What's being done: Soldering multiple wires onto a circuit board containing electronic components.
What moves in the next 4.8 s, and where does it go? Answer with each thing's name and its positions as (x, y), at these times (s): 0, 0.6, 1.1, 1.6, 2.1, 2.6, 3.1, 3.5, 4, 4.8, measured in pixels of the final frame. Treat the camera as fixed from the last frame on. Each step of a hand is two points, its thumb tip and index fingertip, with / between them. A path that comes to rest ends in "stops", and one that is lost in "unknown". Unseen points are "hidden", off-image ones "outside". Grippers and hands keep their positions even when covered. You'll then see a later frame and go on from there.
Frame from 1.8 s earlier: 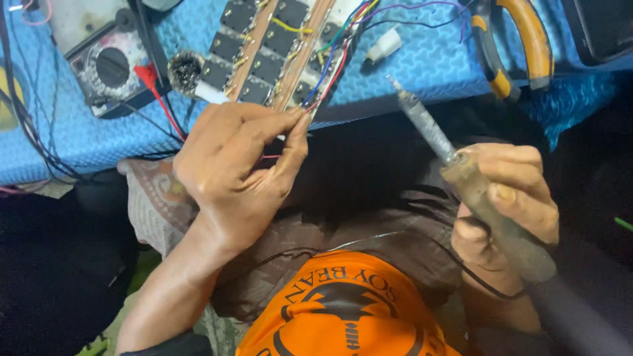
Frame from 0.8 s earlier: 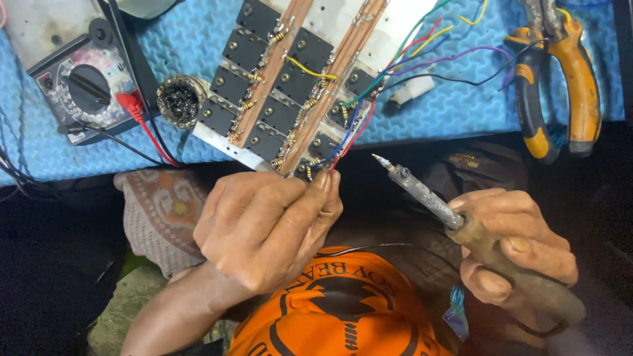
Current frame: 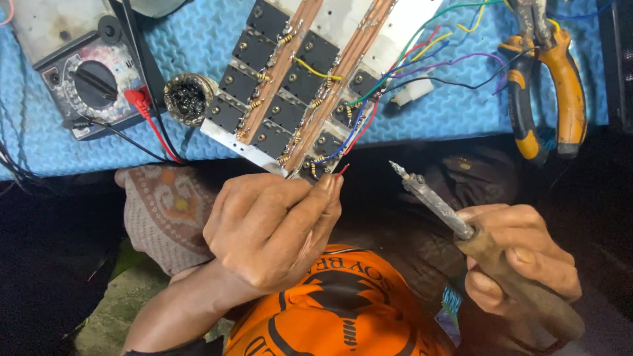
soldering iron with wooden handle: (480, 245) (487, 231) (474, 233) (471, 230) (479, 234) (480, 232) (476, 224) (476, 219) (476, 216) (474, 213)
short red wire: (343, 170) (352, 184) (340, 166) (347, 169) (344, 168) (347, 167) (337, 163) stops
left hand: (335, 179)/(331, 184) (341, 189)/(334, 180) (335, 173)/(329, 182) (339, 177)/(332, 183) (333, 178)/(332, 177) (339, 179)/(335, 171) (334, 167)/(327, 179) stops
right hand: (477, 276)/(517, 256) (489, 266)/(527, 240) (480, 261)/(513, 239) (479, 264)/(503, 234) (487, 263)/(515, 238) (487, 263)/(515, 237) (493, 257)/(508, 223) (491, 251)/(505, 213) (490, 243)/(497, 202) (488, 240)/(499, 200)

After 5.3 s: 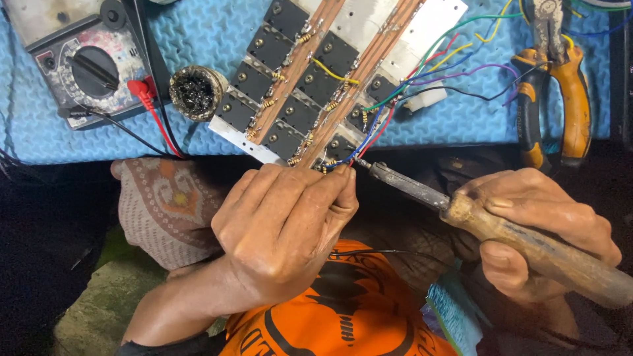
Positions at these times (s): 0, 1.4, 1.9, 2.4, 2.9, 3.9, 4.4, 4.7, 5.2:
soldering iron with wooden handle: (481, 220) (482, 223) (480, 224) (479, 222) (479, 227) (503, 237) (478, 176) (454, 158) (479, 169)
short red wire: (351, 162) (352, 163) (352, 164) (352, 163) (352, 163) (352, 163) (352, 163) (354, 162) (317, 213)
left hand: (347, 169)/(339, 184) (347, 169)/(339, 185) (349, 171)/(339, 185) (348, 171)/(338, 186) (345, 167)/(338, 187) (341, 164)/(339, 184) (357, 171)/(347, 180) (360, 173)/(348, 180) (346, 187)/(336, 181)
right hand: (494, 247)/(504, 207) (493, 246)/(508, 212) (485, 247)/(502, 216) (487, 253)/(496, 212) (475, 252)/(487, 224) (511, 274)/(532, 240) (461, 214)/(465, 179) (374, 170)/(432, 213) (392, 186)/(457, 230)

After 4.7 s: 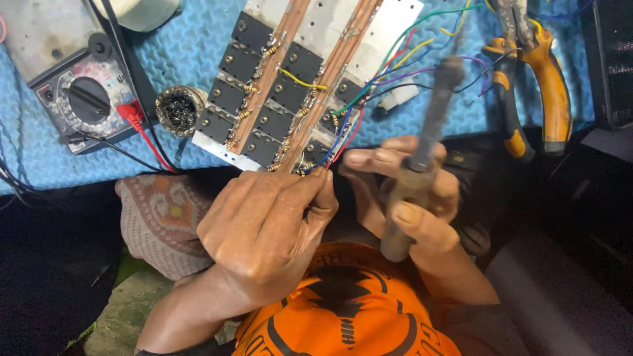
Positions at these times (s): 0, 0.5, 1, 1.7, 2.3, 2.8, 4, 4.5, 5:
soldering iron with wooden handle: (423, 153) (443, 163) (367, 170) (381, 161) (381, 166) (415, 184) (417, 301) (415, 276) (438, 264)
short red wire: (328, 165) (296, 221) (316, 195) (310, 196) (310, 210) (309, 222) stops
small red spool of solder wire: hidden hidden hidden hidden hidden (266, 255) (317, 304) (311, 294) (277, 265)
left hand: (328, 175)/(320, 182) (321, 189)/(310, 185) (317, 203)/(305, 213) (309, 197)/(302, 210) (310, 197)/(301, 211) (316, 216)/(295, 214) (363, 314)/(363, 296) (355, 288)/(356, 286) (312, 237)/(316, 240)
right hand: (352, 171)/(402, 209) (367, 185)/(422, 223) (328, 190)/(354, 229) (332, 182)/(361, 212) (336, 179)/(358, 221) (358, 196)/(393, 247) (381, 307)/(416, 342) (391, 283)/(409, 310) (421, 292)/(443, 287)

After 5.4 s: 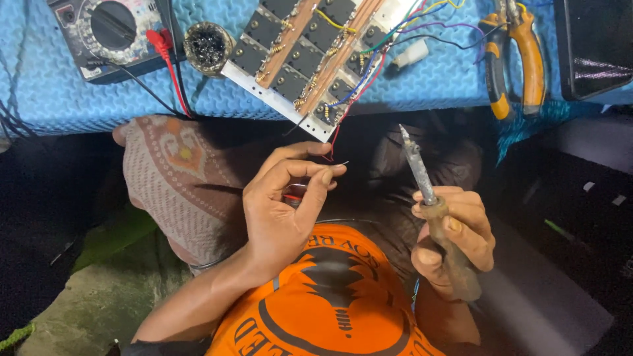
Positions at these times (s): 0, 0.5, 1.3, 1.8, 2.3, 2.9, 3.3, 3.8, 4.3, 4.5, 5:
soldering iron with wooden handle: (435, 211) (423, 202) (441, 198) (438, 209) (436, 207) (434, 206) (440, 198) (427, 188) (419, 187) (413, 189) (401, 181)
short red wire: (331, 156) (331, 156) (331, 156) (331, 156) (331, 156) (331, 156) (331, 156) (327, 141) (328, 132) (327, 129) (328, 126)
small red spool of solder wire: (294, 194) (282, 194) (287, 198) (290, 197) (293, 193) (294, 194) (300, 189) (302, 188) (304, 181) (301, 176) (303, 170)
left hand: (326, 170)/(334, 171) (313, 164)/(315, 169) (328, 168)/(323, 167) (330, 166)/(328, 169) (332, 166)/(329, 165) (332, 165)/(331, 166) (349, 163)/(320, 159) (326, 153)/(318, 152) (333, 140)/(324, 140) (331, 133)/(321, 139) (329, 133)/(321, 136)
right hand: (427, 251)/(447, 224) (421, 237)/(439, 213) (442, 221)/(461, 198) (462, 229)/(457, 204) (457, 227)/(454, 202) (455, 228)/(451, 201) (457, 217)/(455, 191) (438, 206)/(442, 184) (431, 210)/(436, 183) (422, 211)/(433, 187) (402, 202)/(414, 183)

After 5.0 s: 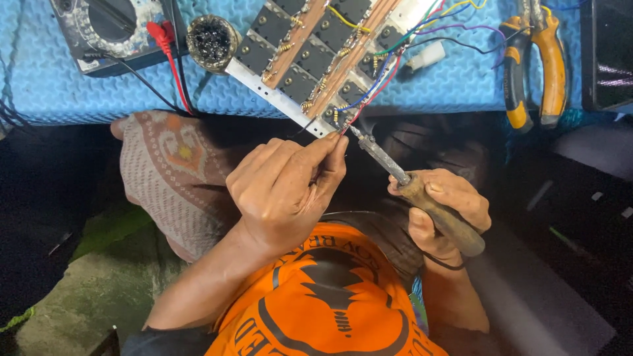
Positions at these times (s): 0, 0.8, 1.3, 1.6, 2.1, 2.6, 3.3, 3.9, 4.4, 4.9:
soldering iron with wooden handle: (413, 189) (414, 182) (411, 175) (409, 172) (417, 177) (429, 180) (425, 185) (426, 187) (448, 207) (428, 197)
short red wire: (343, 132) (342, 132) (342, 132) (341, 132) (340, 132) (343, 131) (354, 131) (358, 127) (328, 128) (321, 127)
left hand: (343, 137)/(334, 140) (343, 137)/(332, 141) (343, 137)/(334, 144) (342, 137)/(333, 145) (341, 139)/(335, 143) (341, 137)/(334, 145) (348, 139)/(338, 140) (351, 139)/(341, 140) (329, 151)/(332, 138) (330, 143)/(325, 138)
right hand: (414, 210)/(428, 191) (414, 208)/(428, 184) (413, 200)/(427, 177) (412, 200)/(422, 174) (418, 203)/(434, 177) (432, 208)/(448, 185) (431, 212)/(443, 186) (436, 216)/(446, 188) (456, 237)/(467, 207) (433, 223)/(448, 200)

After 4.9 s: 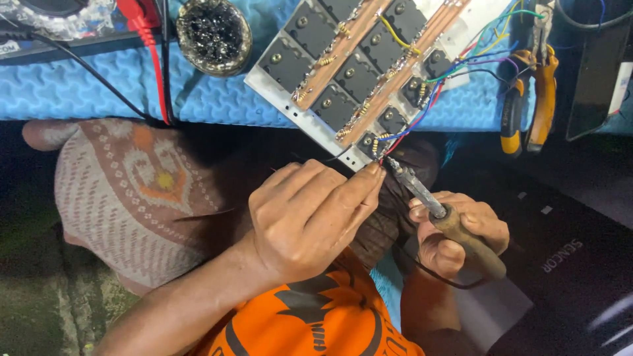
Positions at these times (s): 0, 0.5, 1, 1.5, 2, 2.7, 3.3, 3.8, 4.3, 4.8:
soldering iron with wooden handle: (445, 219) (444, 218) (448, 216) (458, 216) (459, 219) (466, 220) (467, 217) (495, 243) (482, 226) (488, 226)
short red wire: (381, 161) (384, 161) (384, 160) (385, 159) (384, 158) (385, 159) (386, 159) (386, 160) (388, 158) (380, 177)
left hand: (380, 176)/(376, 170) (382, 181)/(380, 168) (384, 177)/(380, 170) (385, 179)/(381, 170) (384, 186)/(383, 168) (383, 175)/(385, 168) (388, 176)/(383, 173) (391, 173)/(381, 176) (397, 170)/(389, 171) (390, 196)/(362, 174)
right hand: (453, 247)/(467, 223) (450, 247)/(468, 223) (451, 247)/(470, 221) (462, 250)/(478, 220) (459, 251)/(481, 225) (466, 251)/(485, 223) (469, 257)/(489, 221) (521, 284)/(524, 253) (482, 264)/(513, 235) (495, 265)/(522, 231)

